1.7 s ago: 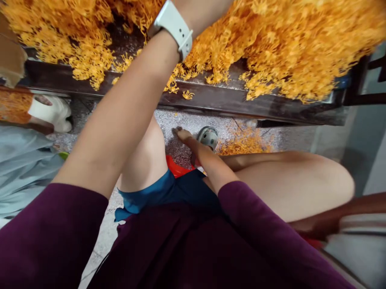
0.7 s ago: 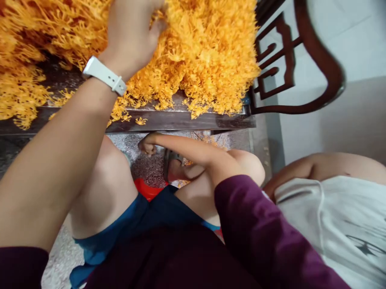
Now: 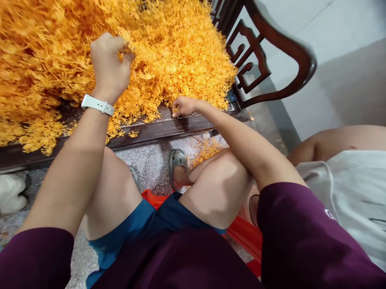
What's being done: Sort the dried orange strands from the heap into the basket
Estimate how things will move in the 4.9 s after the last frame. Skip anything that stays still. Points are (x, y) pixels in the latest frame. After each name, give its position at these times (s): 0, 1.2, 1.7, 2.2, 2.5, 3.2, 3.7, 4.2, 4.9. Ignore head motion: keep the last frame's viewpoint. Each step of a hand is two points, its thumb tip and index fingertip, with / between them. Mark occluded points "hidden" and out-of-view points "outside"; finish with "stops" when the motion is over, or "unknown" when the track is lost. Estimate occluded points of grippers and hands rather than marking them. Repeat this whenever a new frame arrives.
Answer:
branched orange sprig: hidden (181, 27) outside outside outside (163, 12) (164, 2) (155, 1) (163, 2)
left hand: (135, 59)/(129, 59) (143, 47)/(129, 26) (131, 46)/(127, 39) (176, 75)/(168, 52) (202, 1)/(204, 8) outside (187, 27)/(159, 2) (172, 17)/outside (183, 23)/(158, 0)
right hand: (174, 119)/(174, 116) (181, 12)/(178, 22) outside/(248, 0) outside outside (182, 0)/outside outside (197, 7)/(205, 9) (211, 1)/(216, 15)

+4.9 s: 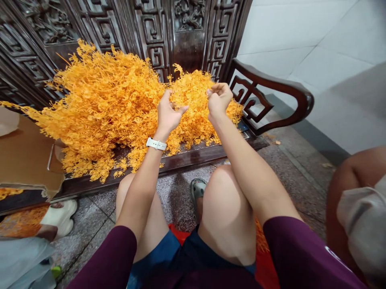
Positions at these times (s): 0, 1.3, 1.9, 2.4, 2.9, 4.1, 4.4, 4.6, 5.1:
branched orange sprig: (180, 93) (173, 101) (175, 100) (156, 100) (171, 106) (162, 103) (144, 101) (151, 97) (160, 103)
left hand: (191, 100)/(177, 92) (179, 109)/(166, 101) (184, 113)/(172, 102) (166, 111)/(152, 101) (175, 114)/(164, 104) (170, 110)/(156, 103) (156, 106)/(141, 100) (166, 108)/(152, 100) (172, 108)/(157, 101)
right hand: (207, 84)/(212, 88) (197, 100)/(198, 103) (200, 93)/(208, 94) (200, 143)/(199, 140) (186, 112)/(188, 117) (199, 98)/(203, 106) (193, 123)/(201, 124) (189, 134)/(189, 133) (165, 118)/(174, 124)

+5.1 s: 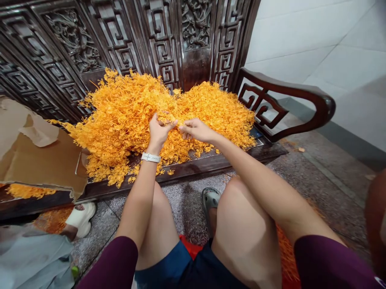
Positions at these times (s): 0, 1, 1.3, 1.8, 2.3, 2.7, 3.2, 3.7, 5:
branched orange sprig: (169, 116) (149, 112) (150, 114) (164, 117) (173, 118) (188, 121) (174, 113) (190, 122) (182, 121)
left hand: (180, 120)/(167, 113) (162, 114)/(150, 115) (162, 117)/(152, 116) (178, 118)/(166, 116) (185, 123)/(174, 115) (195, 128)/(186, 117) (187, 117)/(174, 115) (195, 131)/(191, 123) (176, 116)/(174, 118)
right hand: (174, 129)/(183, 134) (217, 88)/(218, 101) unknown

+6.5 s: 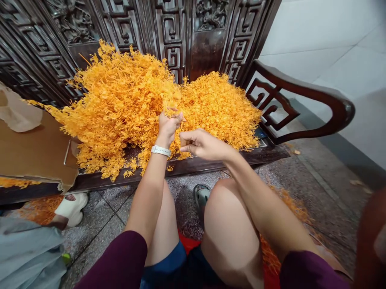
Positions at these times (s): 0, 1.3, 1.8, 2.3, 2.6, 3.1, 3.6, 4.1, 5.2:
branched orange sprig: (176, 116) (187, 114) (197, 120) (193, 120) (179, 121) (179, 112) (198, 119) (200, 119) (189, 119)
left hand: (183, 112)/(175, 111) (192, 110)/(193, 114) (205, 122)/(200, 124) (195, 110)/(192, 119) (183, 106)/(181, 116) (181, 105)/(180, 114) (201, 114)/(197, 120) (205, 114)/(202, 120) unknown
right hand: (179, 153)/(188, 156) (199, 125)/(202, 128) (199, 116)/(204, 122) (199, 118)/(203, 125) (183, 133)/(186, 139) (214, 107)/(207, 111) (202, 115)/(207, 118) (198, 119)/(203, 125) (207, 129)/(205, 124)

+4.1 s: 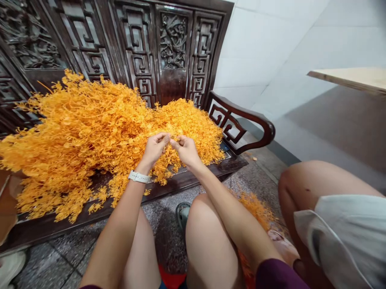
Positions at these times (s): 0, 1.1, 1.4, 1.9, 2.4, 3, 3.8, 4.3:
branched orange sprig: (169, 138) (160, 138) (158, 138) (160, 135) (165, 138) (170, 138) (171, 140) (150, 133)
right hand: (167, 139)/(173, 144) (171, 150)/(170, 146) (185, 131)/(184, 130) (174, 165)/(160, 164) (166, 142)/(172, 134) (174, 137)/(174, 139) (169, 142)/(174, 142) (156, 246)/(158, 248)

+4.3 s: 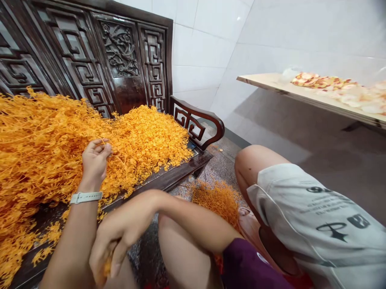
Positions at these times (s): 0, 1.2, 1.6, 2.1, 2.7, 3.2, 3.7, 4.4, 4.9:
branched orange sprig: (106, 144) (121, 148) (118, 142) (134, 144) (113, 140) (128, 148) (112, 139) (143, 147) (168, 119)
left hand: (115, 143)/(107, 142) (121, 140)/(123, 149) (120, 140)/(122, 143) (132, 145)/(135, 149) (114, 136)/(116, 141) (130, 148)/(131, 151) (110, 137)/(115, 141) (134, 148)/(129, 134) (138, 146)/(139, 142)
right hand: (108, 267)/(110, 268) (119, 159)/(124, 161) (130, 138)/(129, 145) (134, 143)/(139, 146) (117, 224)/(121, 224) (125, 144)/(132, 148) (116, 153)/(113, 160) (141, 145)/(143, 149) (159, 123)/(157, 126)

